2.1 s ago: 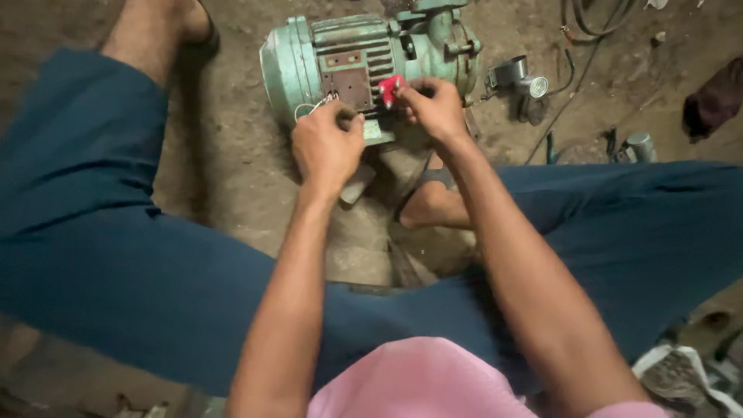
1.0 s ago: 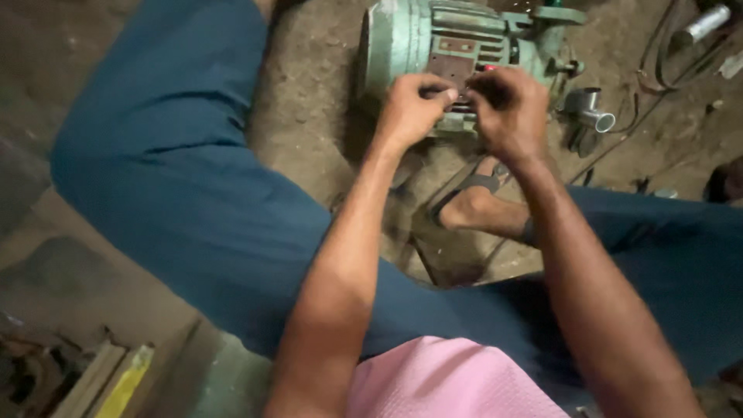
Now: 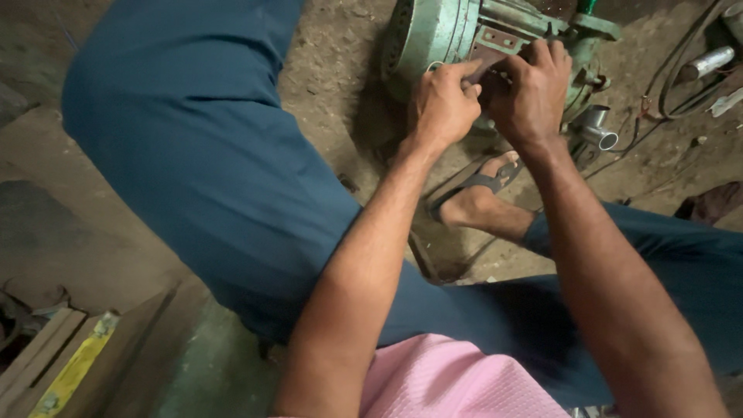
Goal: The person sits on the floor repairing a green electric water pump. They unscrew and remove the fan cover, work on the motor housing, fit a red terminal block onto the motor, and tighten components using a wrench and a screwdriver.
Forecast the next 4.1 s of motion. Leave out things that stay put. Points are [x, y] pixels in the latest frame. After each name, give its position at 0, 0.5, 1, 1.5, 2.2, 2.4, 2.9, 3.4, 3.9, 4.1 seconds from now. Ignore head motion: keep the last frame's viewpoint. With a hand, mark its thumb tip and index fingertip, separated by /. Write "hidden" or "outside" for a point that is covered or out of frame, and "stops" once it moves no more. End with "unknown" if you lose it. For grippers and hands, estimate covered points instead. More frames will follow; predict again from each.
red terminal block: hidden hidden hidden hidden [529, 79] hidden hidden hidden [486, 150] [486, 150]
left hand: [480, 84]/[480, 56] [482, 83]/[483, 56] [482, 82]/[483, 55] [483, 84]/[484, 57] [483, 81]/[483, 57] [480, 81]/[483, 59] [481, 76]/[482, 54] [480, 71]/[478, 74] [466, 74]/[464, 58] [476, 79]/[470, 61]
right hand: [491, 84]/[499, 75] [478, 86]/[498, 76] [487, 85]/[506, 68] [488, 85]/[506, 70] [509, 79]/[523, 72] [497, 86]/[506, 70] [488, 67]/[506, 70] [483, 73]/[501, 63] [515, 59]/[530, 54] [584, 63]/[586, 63]

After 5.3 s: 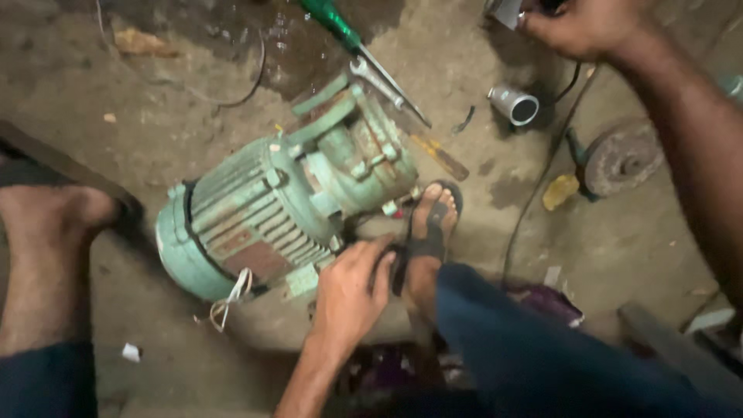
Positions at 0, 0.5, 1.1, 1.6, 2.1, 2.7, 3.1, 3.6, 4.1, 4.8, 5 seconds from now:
small grey metal canister: [509, 12] [545, 25] [555, 97] hidden hidden hidden hidden hidden [574, 84] stops
small metal screw: hidden hidden hidden hidden hidden [490, 54] [483, 57] [482, 62] [494, 69] [512, 79] [496, 124]
left hand: [390, 256]/[390, 239] [380, 238]/[380, 222] [316, 194]/[311, 176] [329, 163]/[277, 124] [331, 159]/[278, 124] [336, 159]/[282, 122] [338, 159]/[282, 122] [338, 158]/[282, 121] [338, 156]/[283, 122] [332, 135]/[278, 100] [338, 139]/[283, 103]
right hand: [519, 22]/[525, 4] [570, 5]/[569, 6] [559, 99]/[575, 90] outside outside [494, 54]/[493, 48] [498, 55]/[494, 49] [487, 60]/[490, 53] [484, 73]/[489, 57] [515, 80]/[528, 72] [506, 128]/[504, 122]

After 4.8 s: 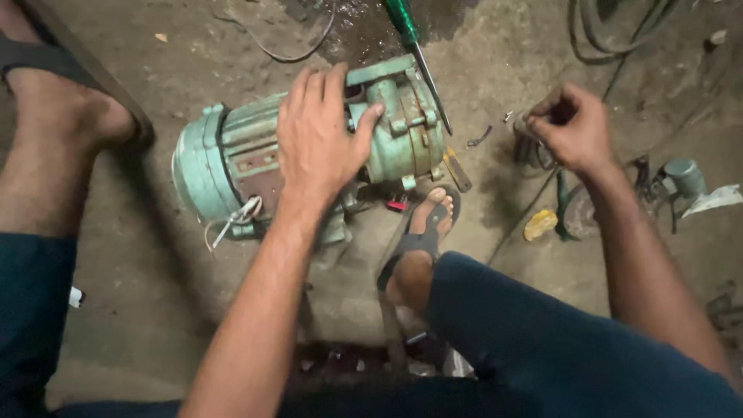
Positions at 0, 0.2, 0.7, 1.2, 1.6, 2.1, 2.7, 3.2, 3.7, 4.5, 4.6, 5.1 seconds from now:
red terminal block: [397, 204] [397, 204] [397, 204] [410, 217] [420, 228] [344, 288] [322, 319] [336, 277] [347, 277] [338, 245] [328, 235] [312, 187]
small metal screw: [525, 117] [502, 152] [487, 192] hidden hidden hidden [337, 321] hidden hidden hidden hidden hidden
left hand: [377, 112]/[340, 67] [380, 118]/[343, 71] [419, 230]/[427, 199] [399, 218]/[400, 207] [412, 241]/[419, 215] [331, 309]/[322, 274] [296, 317]/[301, 313] [336, 277]/[310, 246] [345, 270]/[324, 241] [333, 251]/[315, 227] [321, 239]/[304, 217] [302, 218]/[269, 184]
right hand: [528, 118]/[539, 115] [511, 157]/[509, 152] [498, 198]/[492, 186] [541, 217]/[537, 209] [615, 138]/[614, 121] [378, 361]/[376, 347] [346, 336]/[337, 308] [343, 318]/[335, 314] [330, 327]/[346, 296] [336, 265]/[335, 244] [325, 251]/[322, 230] [321, 182]/[312, 159]

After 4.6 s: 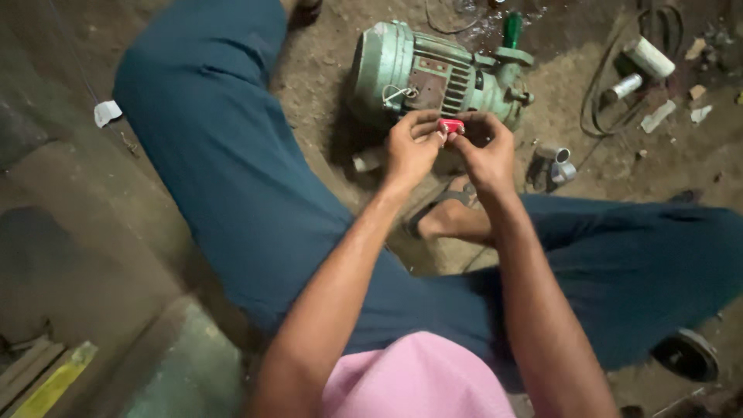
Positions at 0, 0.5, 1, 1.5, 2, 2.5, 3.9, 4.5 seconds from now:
red terminal block: [450, 127] [439, 99] [445, 99] [437, 89] [433, 87] [437, 91] [434, 90] [434, 84]
green-handled screwdriver: [512, 31] [512, 31] [512, 31] [512, 31] [512, 31] [512, 31] [512, 31] [595, 64]
left hand: [447, 126]/[442, 106] [426, 115]/[421, 80] [427, 111]/[427, 95] [424, 105]/[424, 92] [423, 104]/[427, 85] [423, 106]/[435, 78] [422, 113]/[425, 80] [452, 133]/[443, 100]
right hand: [449, 133]/[454, 117] [443, 103]/[444, 86] [463, 113]/[465, 100] [457, 107]/[466, 101] [441, 97]/[452, 89] [441, 86]/[455, 76] [515, 46]/[534, 50] [585, 80]/[607, 61]

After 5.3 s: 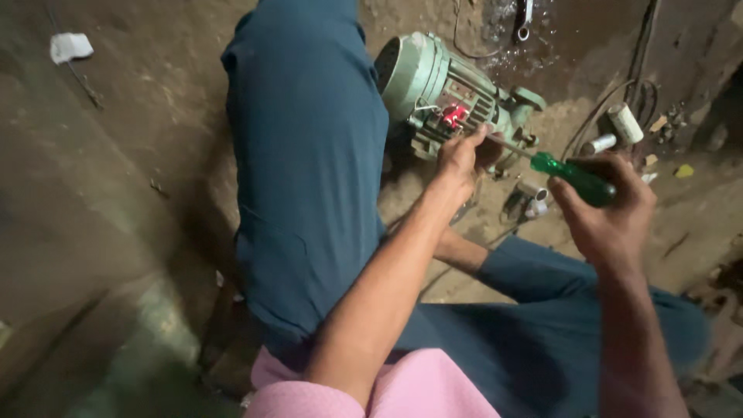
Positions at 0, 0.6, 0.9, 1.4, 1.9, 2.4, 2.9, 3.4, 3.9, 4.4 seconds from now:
green-handled screwdriver: [548, 165] [545, 154] [542, 149] [539, 137] [537, 145] [539, 137] [535, 136] [532, 145] [534, 137] [530, 128]
right hand: [555, 181]/[575, 168] [560, 174]/[577, 157] [554, 168]/[576, 146] [552, 146]/[572, 130] [564, 150]/[562, 151] [557, 146]/[553, 140] [553, 143]/[548, 137] [551, 161]/[549, 158] [556, 147]/[563, 149] [566, 152]/[561, 124]

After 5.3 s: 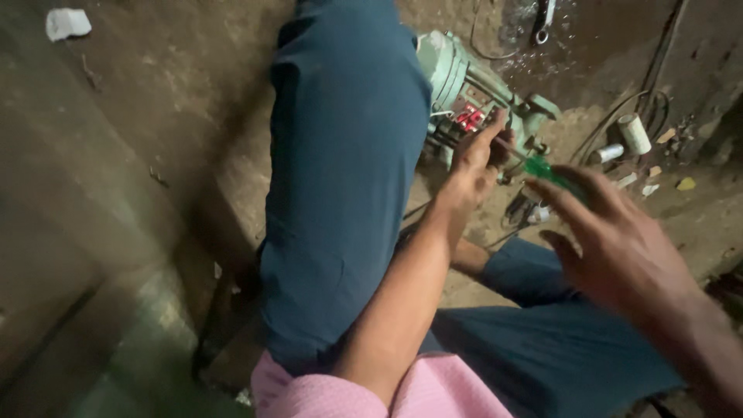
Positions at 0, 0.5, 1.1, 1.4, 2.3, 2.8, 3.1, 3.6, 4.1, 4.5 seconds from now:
red terminal block: [469, 117] [469, 117] [469, 117] [469, 117] [469, 117] [469, 117] [469, 117] [468, 125] [454, 123] [454, 121]
green-handled screwdriver: [536, 167] [567, 150] [557, 153] [557, 155] [562, 159] [555, 158] [544, 159] [536, 146] [520, 141] [508, 136]
left hand: [502, 114]/[506, 128] [502, 118]/[506, 122] [501, 117]/[508, 122] [505, 112]/[508, 127] [500, 117]/[501, 124] [498, 115]/[502, 117] [493, 116]/[497, 118] [458, 140]/[463, 114] [439, 130]/[457, 105] [436, 126]/[454, 103]
right hand: [551, 233]/[535, 177] [602, 157]/[615, 140] [613, 166]/[615, 163] [585, 179]/[587, 159] [571, 175]/[585, 152] [569, 169]/[579, 169] [558, 177]/[572, 171] [558, 156]/[573, 172] [539, 158]/[534, 154] [545, 164]/[545, 159]

